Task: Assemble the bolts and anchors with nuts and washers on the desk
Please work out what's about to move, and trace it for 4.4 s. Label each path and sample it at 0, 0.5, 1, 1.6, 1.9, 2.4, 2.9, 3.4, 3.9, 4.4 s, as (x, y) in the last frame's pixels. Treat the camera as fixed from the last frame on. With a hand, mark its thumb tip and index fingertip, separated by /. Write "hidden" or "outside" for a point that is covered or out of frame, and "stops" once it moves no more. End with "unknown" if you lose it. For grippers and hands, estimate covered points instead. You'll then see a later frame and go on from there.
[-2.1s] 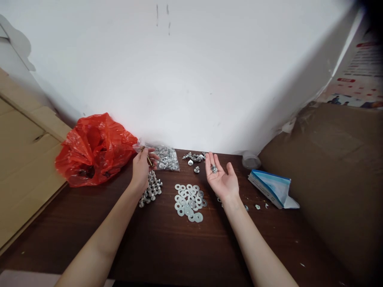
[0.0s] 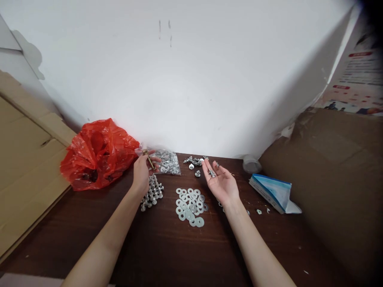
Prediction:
brass expansion anchor bolt: (150, 160) (150, 161) (152, 161) (153, 154) (154, 154) (156, 159) (163, 163) (164, 164) (181, 177) (186, 171)
short silver bolt with nut and washer: (212, 174) (209, 174) (205, 177) (204, 175) (202, 172) (197, 179) stops
left hand: (149, 155)/(155, 152) (151, 157)/(156, 153) (154, 156)/(157, 152) (159, 156)/(160, 153) (160, 156)/(160, 153) (164, 160)/(163, 154) (169, 164)/(169, 160) (169, 165)/(171, 161) (184, 178)/(189, 176) (180, 174)/(185, 170)
right hand: (218, 167)/(217, 163) (217, 166)/(216, 165) (207, 175)/(212, 169) (205, 181)/(210, 170) (202, 171)/(203, 167) (196, 182)/(193, 179) (197, 182)/(196, 179) (198, 175)/(196, 176) (187, 177)/(185, 176) (195, 171)/(195, 167)

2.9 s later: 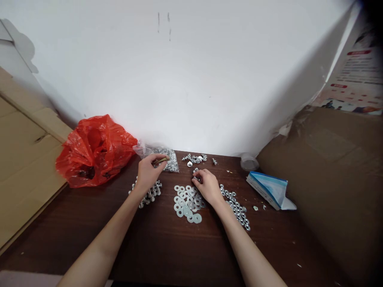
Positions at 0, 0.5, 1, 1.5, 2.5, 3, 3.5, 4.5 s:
brass expansion anchor bolt: (160, 160) (162, 161) (179, 175) (184, 169) (181, 164) (183, 163) (183, 164) (185, 166)
left hand: (167, 162)/(167, 157) (167, 162)/(169, 158) (182, 175)/(187, 173) (178, 171)/(183, 167) (175, 165)/(179, 163) (176, 166)/(180, 164) stops
right hand: (195, 179)/(193, 177) (196, 172)/(194, 173) (185, 174)/(183, 174) (193, 168)/(193, 164) (192, 174)/(188, 164) (192, 174)/(187, 167) (194, 172)/(190, 166) (194, 168)/(193, 164)

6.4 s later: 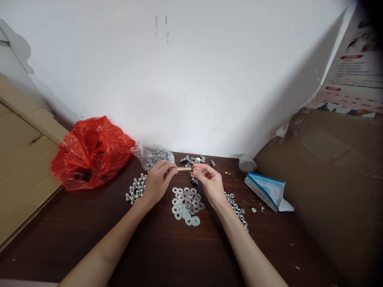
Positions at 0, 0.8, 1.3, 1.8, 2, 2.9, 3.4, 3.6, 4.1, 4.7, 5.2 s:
brass expansion anchor bolt: (184, 169) (184, 169) (178, 176) (178, 176) (177, 176) (178, 177) (178, 176) (178, 175) (180, 175) (162, 167) (161, 169)
short silver bolt with nut and washer: (195, 182) (195, 182) hidden hidden hidden hidden hidden hidden hidden (194, 179) (200, 168)
left hand: (176, 169)/(178, 169) (176, 169)/(176, 165) (182, 178)/(185, 174) (181, 177)/(184, 174) (180, 177)/(184, 174) (182, 177)/(183, 176) (182, 177)/(184, 177) (182, 177)/(184, 175) (181, 176)/(184, 175) (163, 156)/(167, 160) (156, 159)/(165, 160)
right hand: (194, 171)/(194, 165) (192, 172)/(194, 167) (185, 177)/(186, 171) (185, 177)/(185, 171) (184, 177)/(185, 171) (185, 177)/(185, 172) (185, 176)/(186, 172) (185, 176)/(186, 171) (189, 174)/(189, 172) (194, 182)/(193, 181) (202, 166)/(200, 166)

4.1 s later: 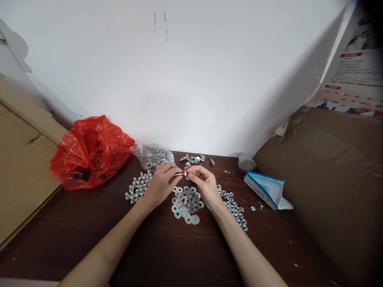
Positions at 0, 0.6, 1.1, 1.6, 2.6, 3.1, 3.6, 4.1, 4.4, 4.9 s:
brass expansion anchor bolt: (179, 174) (161, 166) stops
short silver bolt with nut and washer: hidden (193, 178) (199, 167) (201, 169) (204, 169) (205, 169) (202, 170) (199, 168) stops
left hand: (181, 175)/(183, 174) (162, 155)/(167, 159) (156, 158)/(165, 159) (156, 159)/(166, 160) (157, 159)/(165, 160) stops
right hand: (189, 173)/(189, 171) (194, 181)/(193, 180) (201, 165)/(199, 165) (203, 167)/(200, 163) (204, 165)/(201, 162) (203, 164)/(200, 164) (199, 169)/(197, 163) (199, 170)/(196, 162) (198, 172)/(197, 162) (198, 167)/(196, 164)

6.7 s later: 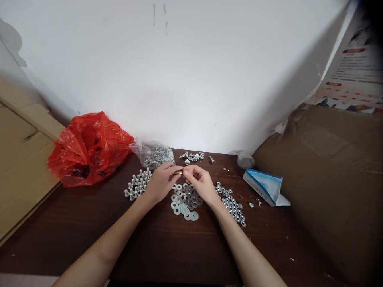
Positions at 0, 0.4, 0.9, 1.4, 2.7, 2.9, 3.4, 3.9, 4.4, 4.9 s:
brass expansion anchor bolt: (178, 171) (179, 169) (182, 163) (183, 164) (182, 167) (182, 167) (183, 167) (209, 171) (202, 164) (185, 168)
left hand: (179, 174)/(185, 169) (178, 172)/(184, 164) (173, 166)/(176, 160) (177, 167)/(178, 164) (173, 161)/(171, 176) (172, 162)/(171, 176) (173, 162)/(173, 177) (178, 167)/(181, 174) (179, 169)/(182, 171) (184, 176)/(184, 165)
right hand: (185, 171)/(183, 170) (187, 170)/(187, 166) (193, 166)/(194, 162) (194, 165)/(193, 163) (192, 169)/(192, 163) (191, 170)/(193, 163) (192, 168)/(193, 161) (211, 159)/(209, 159) (202, 162)/(202, 159) (188, 169)/(190, 164)

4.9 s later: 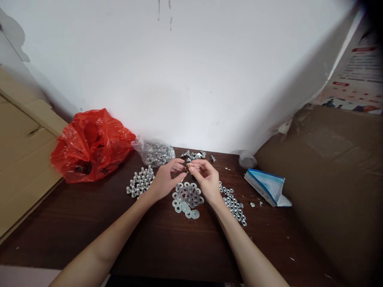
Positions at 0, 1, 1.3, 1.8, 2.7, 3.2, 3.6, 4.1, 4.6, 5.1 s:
brass expansion anchor bolt: (187, 166) (184, 168) (183, 169) (183, 168) (182, 168) stops
left hand: (186, 174)/(186, 164) (183, 171)/(185, 169) stops
right hand: (190, 167)/(192, 163) (188, 171)/(187, 165) (186, 172)/(185, 166) (189, 170)/(186, 165) (186, 172)/(184, 167) (185, 173)/(182, 167) (184, 174)/(184, 169) stops

